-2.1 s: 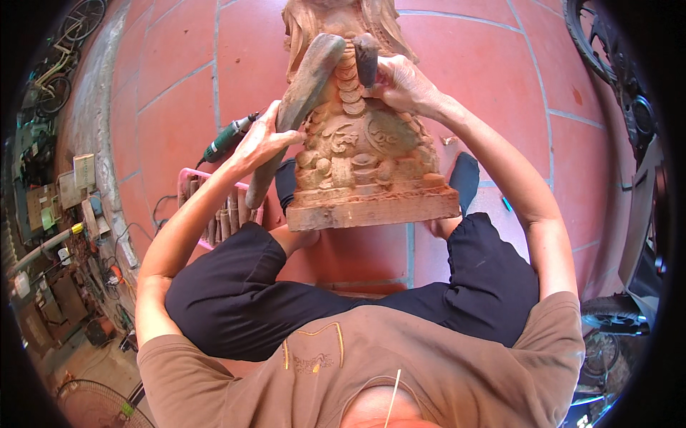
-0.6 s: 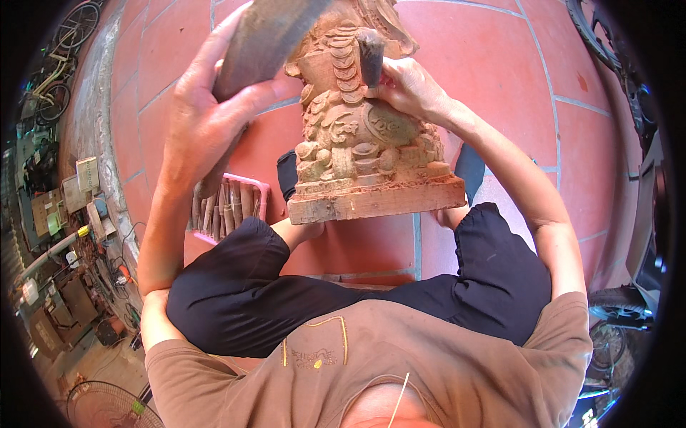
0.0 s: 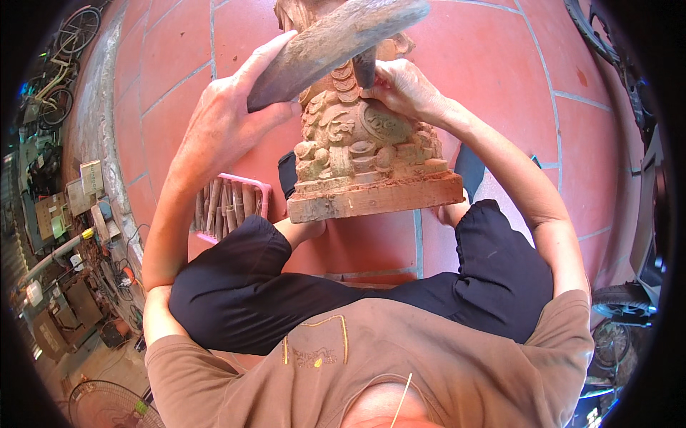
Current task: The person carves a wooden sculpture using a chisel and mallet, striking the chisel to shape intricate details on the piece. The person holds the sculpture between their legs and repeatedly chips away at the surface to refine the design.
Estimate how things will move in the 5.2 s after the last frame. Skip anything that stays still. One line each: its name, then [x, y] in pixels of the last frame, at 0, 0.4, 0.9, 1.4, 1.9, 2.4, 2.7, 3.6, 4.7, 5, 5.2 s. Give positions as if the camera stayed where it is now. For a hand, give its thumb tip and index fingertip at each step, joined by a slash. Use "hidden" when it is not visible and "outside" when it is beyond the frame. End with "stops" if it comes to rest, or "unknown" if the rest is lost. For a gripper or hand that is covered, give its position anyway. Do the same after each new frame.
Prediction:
long wooden mallet club: [292, 68] [284, 65] [298, 70] [290, 66] [288, 64] [284, 65] [289, 69] [312, 70] [323, 65] [270, 62] [278, 63]
dark-handled chisel: [366, 68] [393, 57] [375, 69] [395, 61] [383, 63] [426, 58] [405, 57] [390, 72] [401, 65] [421, 51] [400, 57]
left hand: [290, 107]/[292, 36] [287, 105]/[285, 38] [296, 110]/[296, 39] [294, 101]/[290, 27] [303, 101]/[302, 23] [287, 104]/[286, 36] [293, 106]/[293, 38] [309, 102]/[315, 31] [326, 89]/[329, 32] [283, 82]/[277, 31] [292, 85]/[287, 29]
right hand: [363, 93]/[367, 80] [375, 88]/[376, 82] [370, 90]/[374, 83] [379, 88]/[379, 82] [376, 88]/[380, 80] [399, 86]/[400, 76] [386, 86]/[391, 74] [380, 84]/[389, 75] [389, 69]/[388, 68] [400, 64]/[398, 61] [385, 76]/[386, 67]

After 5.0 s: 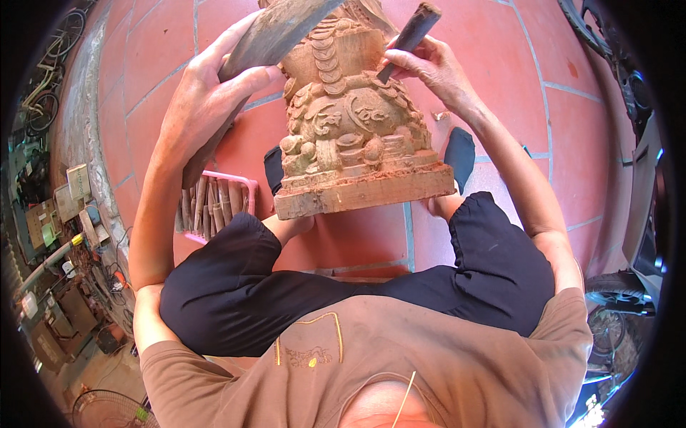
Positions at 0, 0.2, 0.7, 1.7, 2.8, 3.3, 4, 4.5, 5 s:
long wooden mallet club: [252, 56] [260, 56] [272, 49] [300, 48] [267, 52] [252, 56] [262, 51] [252, 52] [237, 50]
dark-handled chisel: [409, 41] [388, 47] [380, 44] [376, 53] [396, 51] [384, 34] [363, 41] [389, 34] [360, 30]
left hand: [266, 75]/[260, 23] [275, 79]/[269, 20] [282, 86]/[282, 16] [297, 93]/[286, 25] [277, 85]/[268, 38] [265, 83]/[258, 34] [271, 85]/[262, 26] [268, 80]/[257, 26] [263, 68]/[254, 10]
right hand: [387, 55]/[386, 52] [372, 67]/[372, 58] [366, 72]/[372, 58] [365, 74]/[375, 62] [379, 63]/[378, 64] [366, 52]/[372, 48] [352, 61]/[365, 51] [370, 46]/[373, 49] [349, 52]/[361, 44]

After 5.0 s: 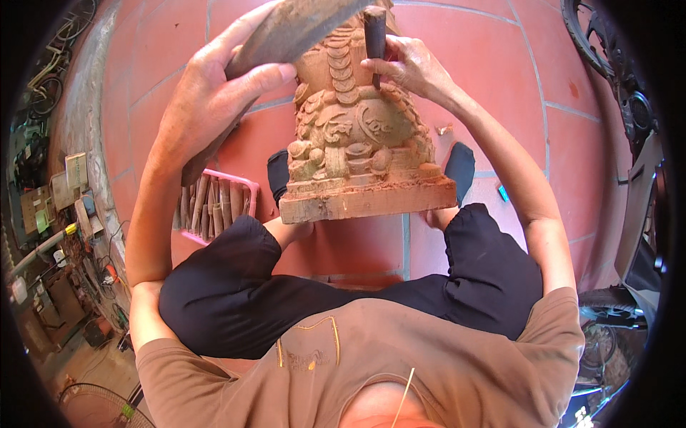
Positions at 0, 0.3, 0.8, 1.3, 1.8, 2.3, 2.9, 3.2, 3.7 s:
long wooden mallet club: [263, 51] [251, 68] [261, 74] [251, 80] [265, 72] [286, 62] [301, 49] [299, 35] [287, 36]
dark-handled chisel: [375, 43] [372, 47] [370, 58] [450, 62] [433, 51] [405, 41] [395, 41] [389, 38] [381, 39]
left hand: [288, 72]/[282, 13] [283, 71]/[273, 9] [294, 83]/[289, 21] [269, 84]/[264, 38] [286, 95]/[274, 42] [298, 95]/[292, 39] [318, 79]/[311, 20] [310, 67]/[311, 3] [307, 61]/outside
right hand: [364, 64]/[374, 57] [364, 63]/[376, 56] [364, 65]/[376, 59] [431, 78]/[426, 65] [416, 67]/[408, 53] [392, 62]/[383, 48] [385, 65]/[374, 52] [382, 63]/[370, 49] [377, 61]/[364, 49]

